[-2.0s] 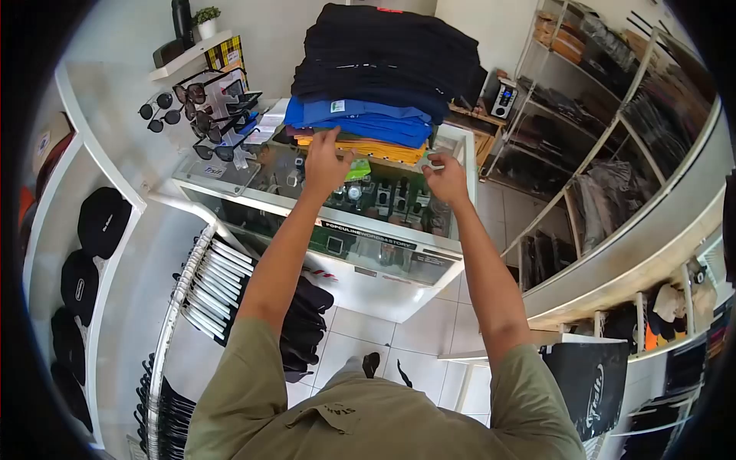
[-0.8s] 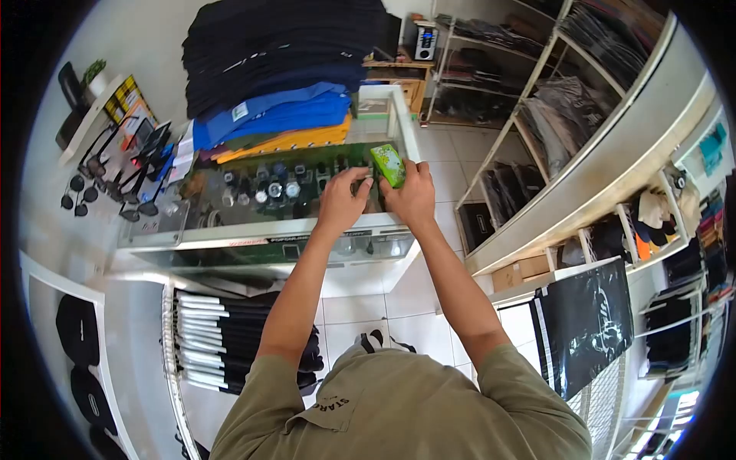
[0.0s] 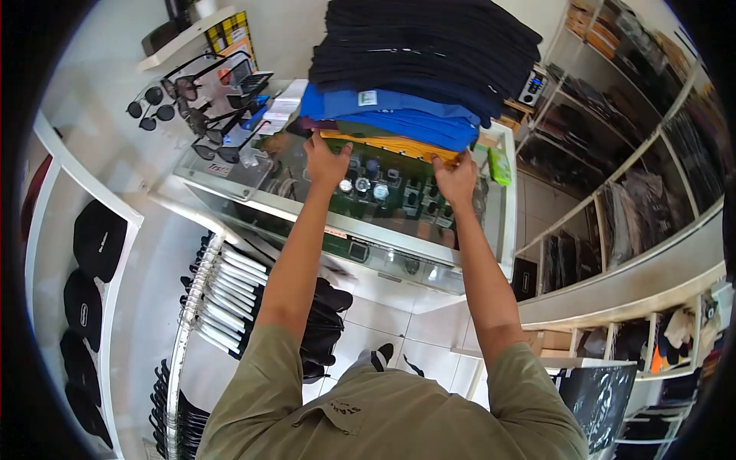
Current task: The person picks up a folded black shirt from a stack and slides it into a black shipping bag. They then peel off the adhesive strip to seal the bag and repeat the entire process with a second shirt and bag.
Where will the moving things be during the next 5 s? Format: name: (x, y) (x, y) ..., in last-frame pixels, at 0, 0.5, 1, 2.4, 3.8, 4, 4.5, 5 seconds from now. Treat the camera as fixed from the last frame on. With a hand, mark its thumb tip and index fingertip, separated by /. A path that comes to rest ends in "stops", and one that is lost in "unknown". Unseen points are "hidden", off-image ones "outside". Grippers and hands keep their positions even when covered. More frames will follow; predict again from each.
stack of folded black, blue and yellow shirts: (412, 85) (411, 80) (412, 77) (416, 85) (429, 150) (438, 179) stops
folded black shirt with red print: (435, 11) (434, 3) outside outside (452, 17) (460, 22) (444, 16) outside
left hand: (349, 146)/(319, 128) (334, 141)/(316, 133) (339, 138)/(316, 124) (323, 133)/(314, 134) (309, 220)/(303, 213) (274, 229)/(239, 201) (309, 47)/(346, 21) outside
right hand: (434, 157)/(460, 149) (431, 159)/(459, 139) (430, 158)/(463, 138) (458, 159)/(464, 152) (471, 236)/(479, 224) (496, 263)/(511, 241) (515, 78)/(513, 49) (535, 55)/(535, 25)

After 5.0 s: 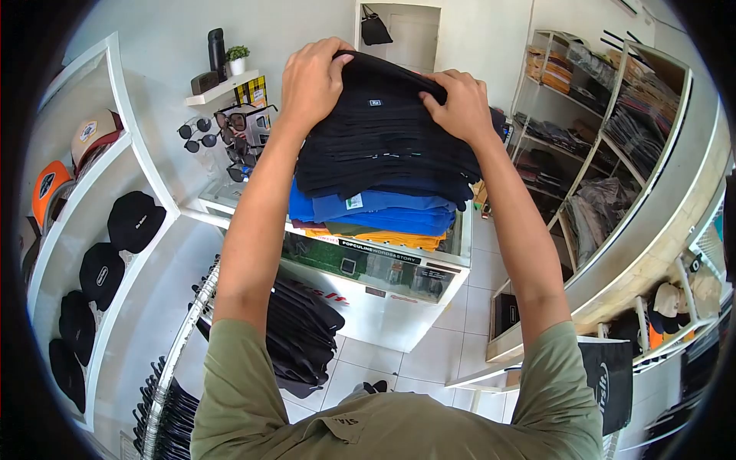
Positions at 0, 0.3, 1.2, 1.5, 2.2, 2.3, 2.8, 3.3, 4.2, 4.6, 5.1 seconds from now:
folded black shirt with red print: (391, 69) (392, 86) (385, 100) (405, 158) (579, 318) (592, 345) outside hidden hidden hidden hidden
left hand: (348, 55)/(345, 51) (307, 84)/(307, 78) (302, 101)/(292, 99) (330, 153)/(336, 137) (575, 249)/(586, 245) (604, 274)/(613, 275) (613, 457)/outside unknown
right hand: (431, 94)/(430, 78) (481, 121)/(465, 101) (451, 101)/(475, 97) (481, 187)/(491, 162) (572, 405)/(594, 385) (567, 428)/(592, 412) outside unknown

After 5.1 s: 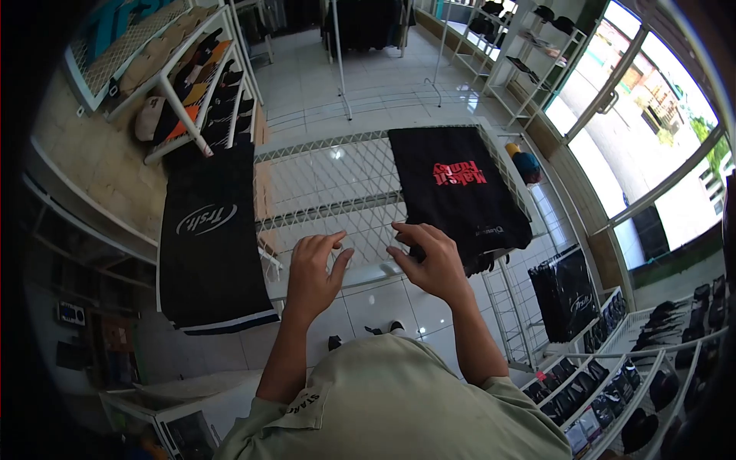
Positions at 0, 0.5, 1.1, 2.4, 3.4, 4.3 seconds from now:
folded black shirt with red print: (458, 190) (458, 190) (458, 190) (455, 190) (484, 196) (503, 188)
black shipping bag with white logo: (212, 233) (209, 247) (217, 235) (342, 206) stops
left hand: (350, 252)/(343, 237) (208, 293)/(203, 283) unknown
right hand: (393, 251)/(396, 226) (248, 261)/(258, 233) (269, 215)/(264, 197) (524, 215)/(531, 217) (537, 236)/(552, 210) (537, 224)/(554, 210)

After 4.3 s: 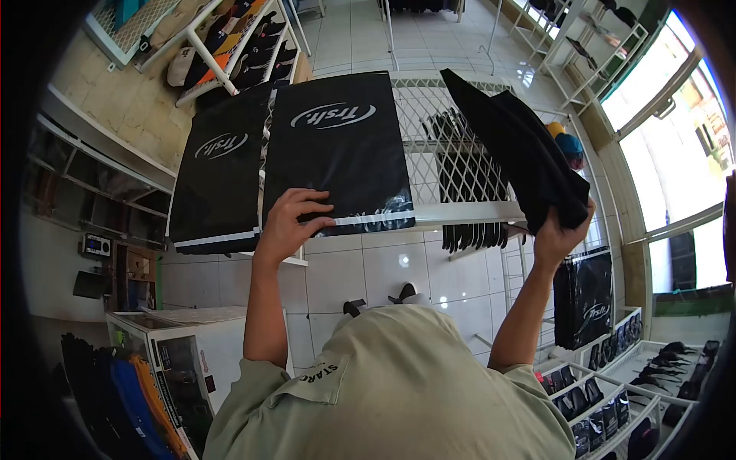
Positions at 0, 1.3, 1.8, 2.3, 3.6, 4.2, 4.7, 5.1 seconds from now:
folded black shirt with red print: (523, 155) (424, 227) (432, 212) (428, 216) (418, 193) (413, 199) (392, 190) (368, 166)
black shipping bag with white logo: (336, 149) (333, 132) (341, 128) (339, 145) (327, 139) (333, 136) (332, 136) (318, 136)
left hand: (330, 225)/(328, 206) (341, 152)/(339, 157) (375, 157)/(369, 159) (326, 200)/(319, 206) (333, 221)/(321, 221) (321, 189)/(317, 192) (336, 227)/(309, 199) (337, 227)/(309, 196)
right hand: (551, 200)/(573, 189) (525, 235)/(536, 217) (503, 253)/(517, 239) (476, 254)/(496, 245) (490, 244)/(500, 217) (488, 256)/(487, 215) (454, 238)/(451, 202) (402, 167)/(401, 134)

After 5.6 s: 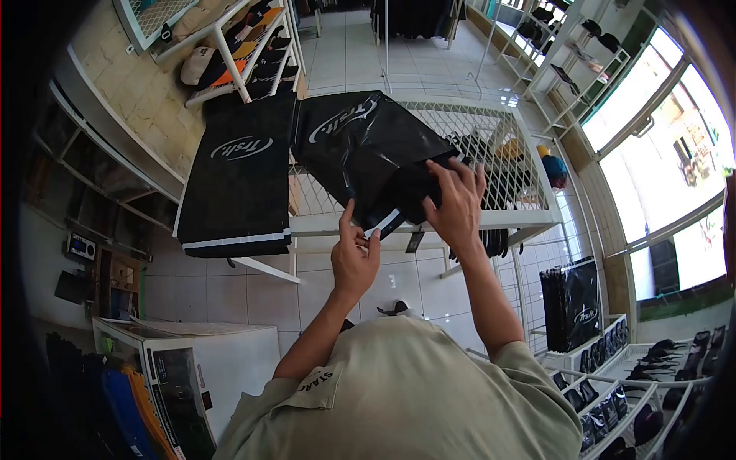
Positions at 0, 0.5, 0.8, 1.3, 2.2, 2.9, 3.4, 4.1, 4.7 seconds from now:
folded black shirt with red print: (412, 190) (404, 207) (397, 207) (406, 201) (416, 198) (406, 204) (405, 200) (416, 193) (419, 182)
left hand: (377, 234)/(351, 202) (374, 240)/(343, 209) (373, 242)/(347, 208) (374, 240)/(349, 211) (378, 228)/(372, 223) (384, 210)/(381, 195) (385, 174)/(381, 170) (384, 243)/(376, 246) (377, 241)/(374, 245)
right hand: (428, 199)/(432, 163) (417, 226)/(418, 198) (416, 206)/(413, 193) (428, 191)/(432, 180) (445, 222)/(440, 207) (436, 190)/(426, 179) (438, 182)/(432, 176) (403, 230)/(400, 213) (397, 206)/(391, 194)

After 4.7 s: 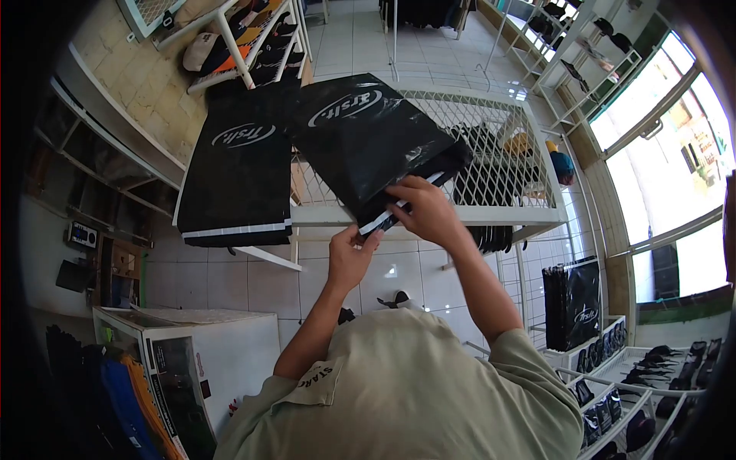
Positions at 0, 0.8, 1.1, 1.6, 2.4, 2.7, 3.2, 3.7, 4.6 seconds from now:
folded black shirt with red print: (425, 175) (403, 217) (403, 218) hidden hidden hidden hidden hidden hidden
black shipping bag with white logo: (370, 140) (397, 154) (400, 154) (400, 138) (408, 159) (414, 178) (433, 203) (482, 251) (582, 311)
left hand: (380, 234)/(377, 237) (335, 223)/(337, 226) (334, 220)/(336, 223) (340, 174)/(337, 173) (354, 171)/(334, 160) (361, 198)/(346, 185) (379, 215)/(372, 192) (424, 240)/(444, 219) (596, 274)/(606, 271)
right hand: (401, 198)/(395, 186) (475, 207)/(478, 195) (470, 213)/(477, 204) (466, 180)/(473, 174) (459, 162)/(478, 155) (461, 183)/(477, 162) (487, 195)/(513, 177) (530, 265)/(527, 260) (570, 351)/(569, 350)

